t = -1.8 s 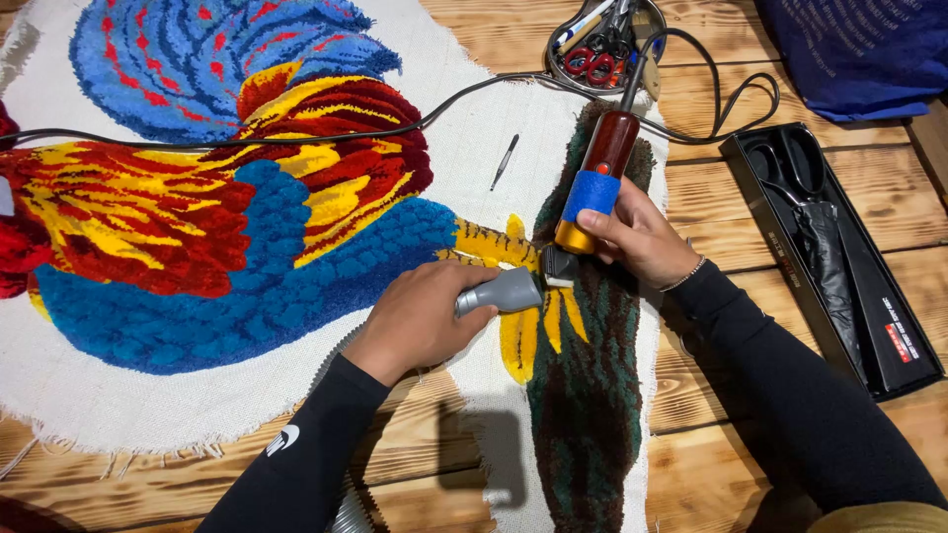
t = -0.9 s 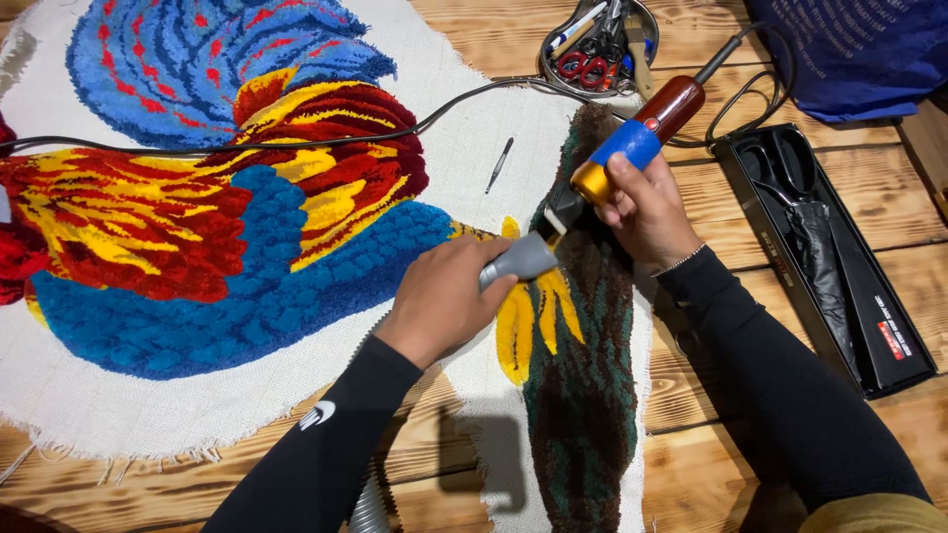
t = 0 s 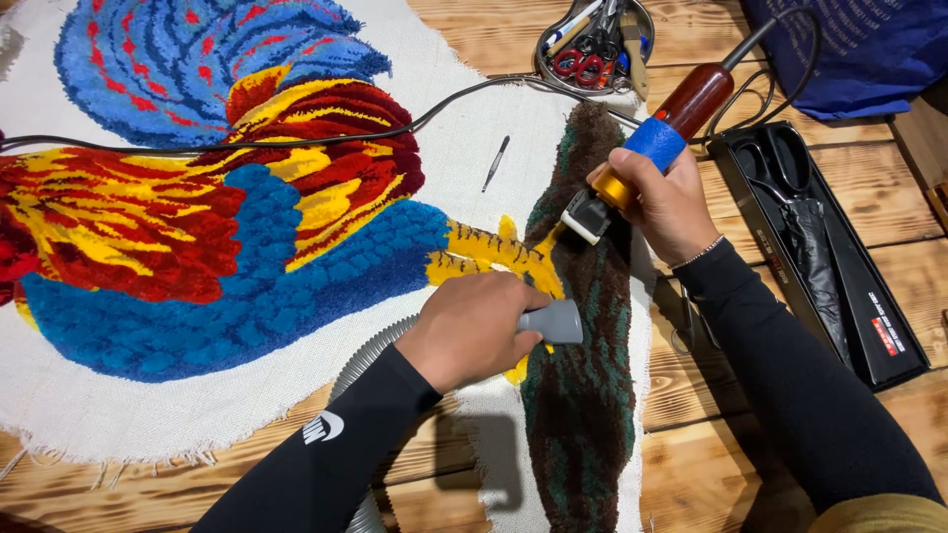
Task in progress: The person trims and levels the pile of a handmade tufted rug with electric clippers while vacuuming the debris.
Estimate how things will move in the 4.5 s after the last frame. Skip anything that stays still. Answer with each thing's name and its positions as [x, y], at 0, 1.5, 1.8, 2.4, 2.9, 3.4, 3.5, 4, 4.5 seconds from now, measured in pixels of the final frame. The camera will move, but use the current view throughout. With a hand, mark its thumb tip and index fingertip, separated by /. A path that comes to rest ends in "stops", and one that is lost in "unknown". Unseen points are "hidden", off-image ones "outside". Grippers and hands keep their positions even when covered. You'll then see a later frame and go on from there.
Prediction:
maroon electric clippers with blue grip: [658, 142] [668, 151] [718, 189] [726, 335] [658, 444] [621, 443] [620, 439] [604, 421] [593, 407]
gray vacuum hose with nozzle: [551, 321] [549, 299] [515, 256] [539, 308] [533, 311] [532, 298] stops
left hand: [535, 341]/[546, 310] [533, 315]/[545, 281] [498, 275]/[504, 245] [539, 327]/[547, 291] [519, 323]/[548, 289] [498, 322]/[551, 271] [495, 319]/[549, 271] [503, 315]/[550, 274] [506, 320]/[542, 280]
right hand: [618, 152]/[635, 144] [624, 173]/[654, 133] [650, 208]/[672, 212] [657, 336]/[734, 310] [596, 410]/[661, 393] [575, 415]/[631, 398] [571, 413]/[626, 395] [564, 395]/[607, 376] [559, 389]/[596, 363]

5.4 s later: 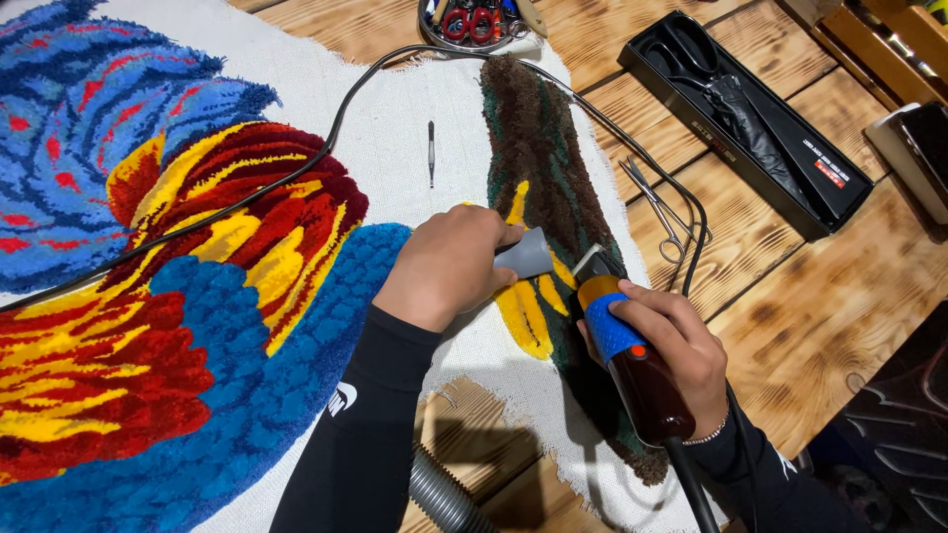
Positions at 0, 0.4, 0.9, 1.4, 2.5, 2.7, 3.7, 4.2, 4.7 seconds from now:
maroon electric clippers with blue grip: [625, 341] [620, 329] [620, 326] [612, 317] [620, 331] [614, 325] [613, 314] [615, 303] [619, 304]
right hand: [587, 330]/[614, 302] [581, 321]/[609, 288] [580, 317]/[608, 285] [574, 315]/[601, 279] [585, 324]/[607, 291] [589, 322]/[603, 291] [574, 310]/[601, 273] [572, 299]/[599, 263] [574, 302]/[602, 262]

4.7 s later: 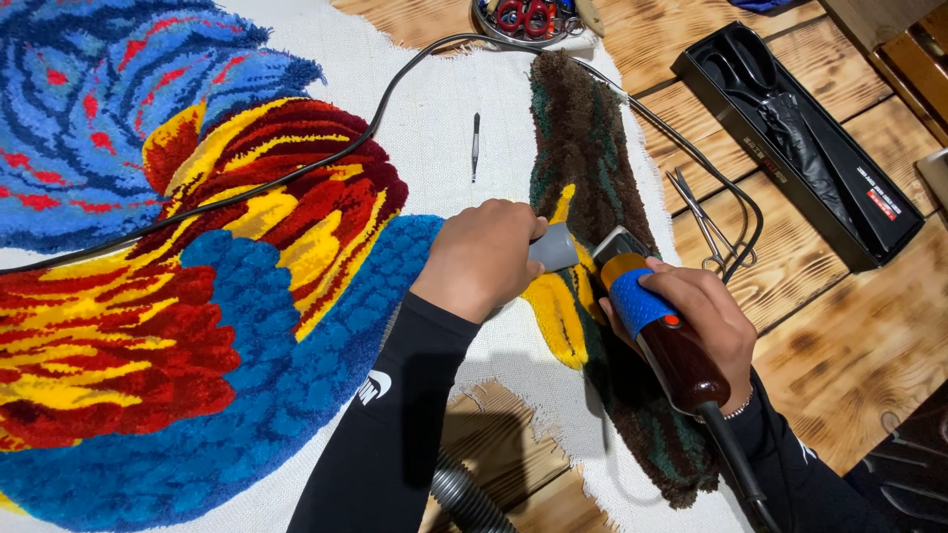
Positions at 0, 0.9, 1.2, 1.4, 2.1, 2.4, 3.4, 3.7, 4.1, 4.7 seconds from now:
maroon electric clippers with blue grip: [656, 317] [664, 306] [662, 301] [661, 298] [667, 295] [665, 290] [655, 286] [654, 279] [677, 251] [765, 230]
gray vacuum hose with nozzle: [552, 249] [550, 247] [549, 243] [549, 243] [548, 243] [549, 243] [546, 240] [546, 240] [544, 231] [566, 240]
left hand: [538, 270]/[538, 233] [534, 268]/[536, 231] [534, 266]/[532, 227] [535, 266]/[531, 227] [533, 265]/[533, 228] [534, 263]/[532, 226] [530, 263]/[530, 224] [530, 263]/[530, 225] [530, 251]/[525, 214] [553, 258]/[536, 233]
right hand: [608, 311]/[644, 273] [610, 299]/[650, 262] [610, 300]/[647, 260] [609, 299]/[645, 259] [616, 294]/[649, 256] [610, 289]/[645, 251] [604, 288]/[635, 249] [603, 281]/[636, 242] [620, 254]/[668, 211] [703, 234]/[761, 200]

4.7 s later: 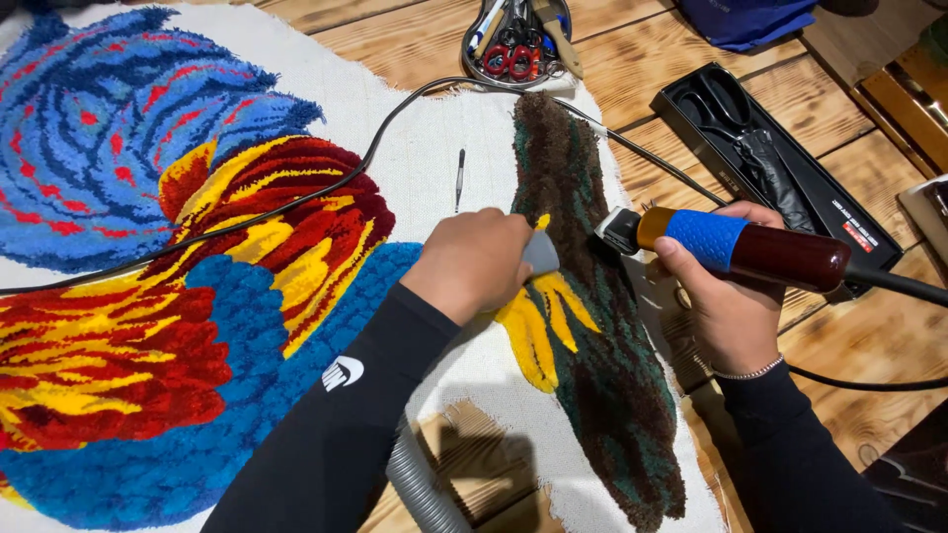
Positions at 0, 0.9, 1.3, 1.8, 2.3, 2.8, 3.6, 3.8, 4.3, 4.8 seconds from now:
maroon electric clippers with blue grip: [723, 244] [742, 258] [744, 283] [754, 337] [709, 383] [689, 381] [676, 374] [675, 370] [671, 369] [663, 358]
gray vacuum hose with nozzle: [541, 253] [577, 353] [543, 254] [553, 363] [534, 295] [534, 286] stops
left hand: [527, 270]/[513, 247] [566, 371]/[578, 337] [539, 278]/[533, 234] [538, 381]/[562, 343] [527, 315]/[542, 273] [523, 300]/[537, 263] stops
right hand: [665, 247]/[720, 215] [680, 258]/[736, 225] [686, 283]/[743, 257] [694, 340]/[738, 299] [652, 385]/[694, 350] [630, 376]/[682, 346] [618, 368]/[672, 340] [618, 368]/[669, 338] [614, 367]/[668, 339] [606, 358]/[655, 328]

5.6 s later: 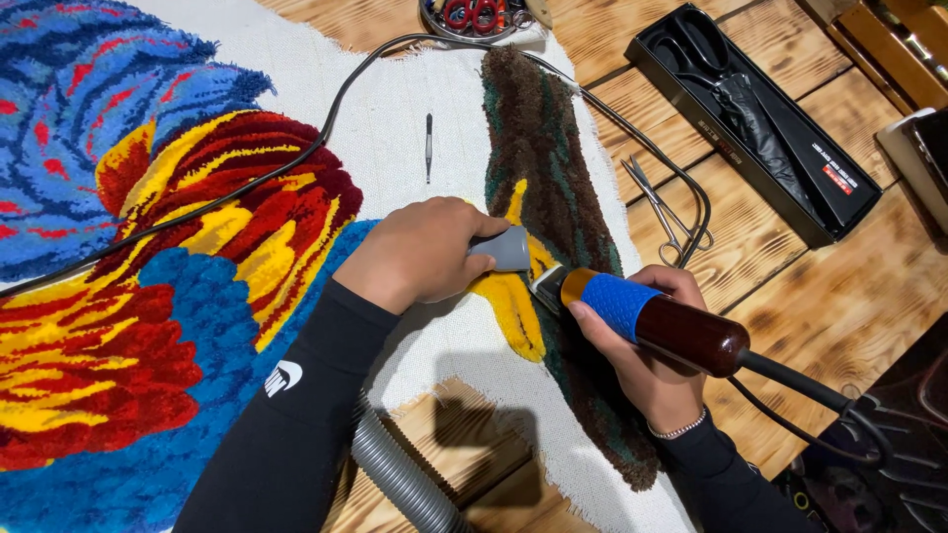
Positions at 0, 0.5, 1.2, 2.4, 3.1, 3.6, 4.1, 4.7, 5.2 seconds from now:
maroon electric clippers with blue grip: [635, 314] [628, 309] [624, 306] [616, 292] [617, 295] [603, 282] [597, 256] [728, 221] [749, 193]
gray vacuum hose with nozzle: [504, 250] [500, 244] [495, 242] [483, 234] [465, 220] [466, 224] [463, 223] [512, 214] [524, 207]
left hand: [490, 265]/[502, 226] [489, 260]/[500, 222] [482, 255]/[492, 216] [472, 248]/[481, 211] [453, 234]/[462, 202] [453, 238]/[464, 201] [449, 238]/[458, 201] [502, 235]/[511, 192] [514, 228]/[516, 181]
right hand: [577, 313]/[633, 283] [573, 311]/[625, 278] [569, 309]/[623, 277] [562, 298]/[614, 266] [566, 305]/[612, 267] [554, 294]/[599, 250] [547, 277]/[587, 227] [669, 230]/[714, 191] [705, 201]/[709, 197]

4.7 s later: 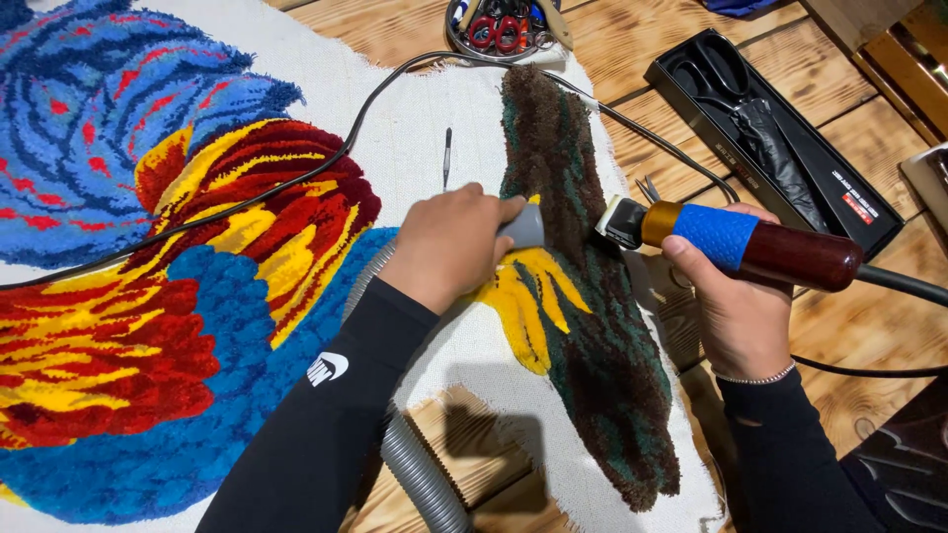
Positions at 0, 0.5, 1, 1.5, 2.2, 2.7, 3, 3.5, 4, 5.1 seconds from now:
maroon electric clippers with blue grip: [730, 241] [752, 216] [740, 148] [716, 130] [709, 130] [712, 133] [711, 128] [724, 110] [675, 67] [531, 151]
gray vacuum hose with nozzle: [521, 227] [533, 220] [485, 194] [489, 243] [524, 243] [433, 222] [498, 218] [509, 237] [565, 278] [544, 324]
left hand: [511, 246]/[521, 206] [523, 239]/[526, 195] [481, 217]/[470, 182] [474, 256]/[486, 221] [510, 260]/[530, 218] [419, 239]/[429, 194] [488, 238]/[498, 186] [487, 250]/[493, 228] [561, 301]/[549, 259] [542, 355]/[512, 344]
right hand: [672, 248]/[718, 212] [709, 221]/[714, 218] [699, 165]/[713, 158] [682, 143]/[688, 142] [677, 138]/[684, 143] [682, 136]/[685, 142] [691, 125]/[687, 126] [701, 107]/[698, 128] [639, 88]/[649, 77] [531, 196]/[503, 166]

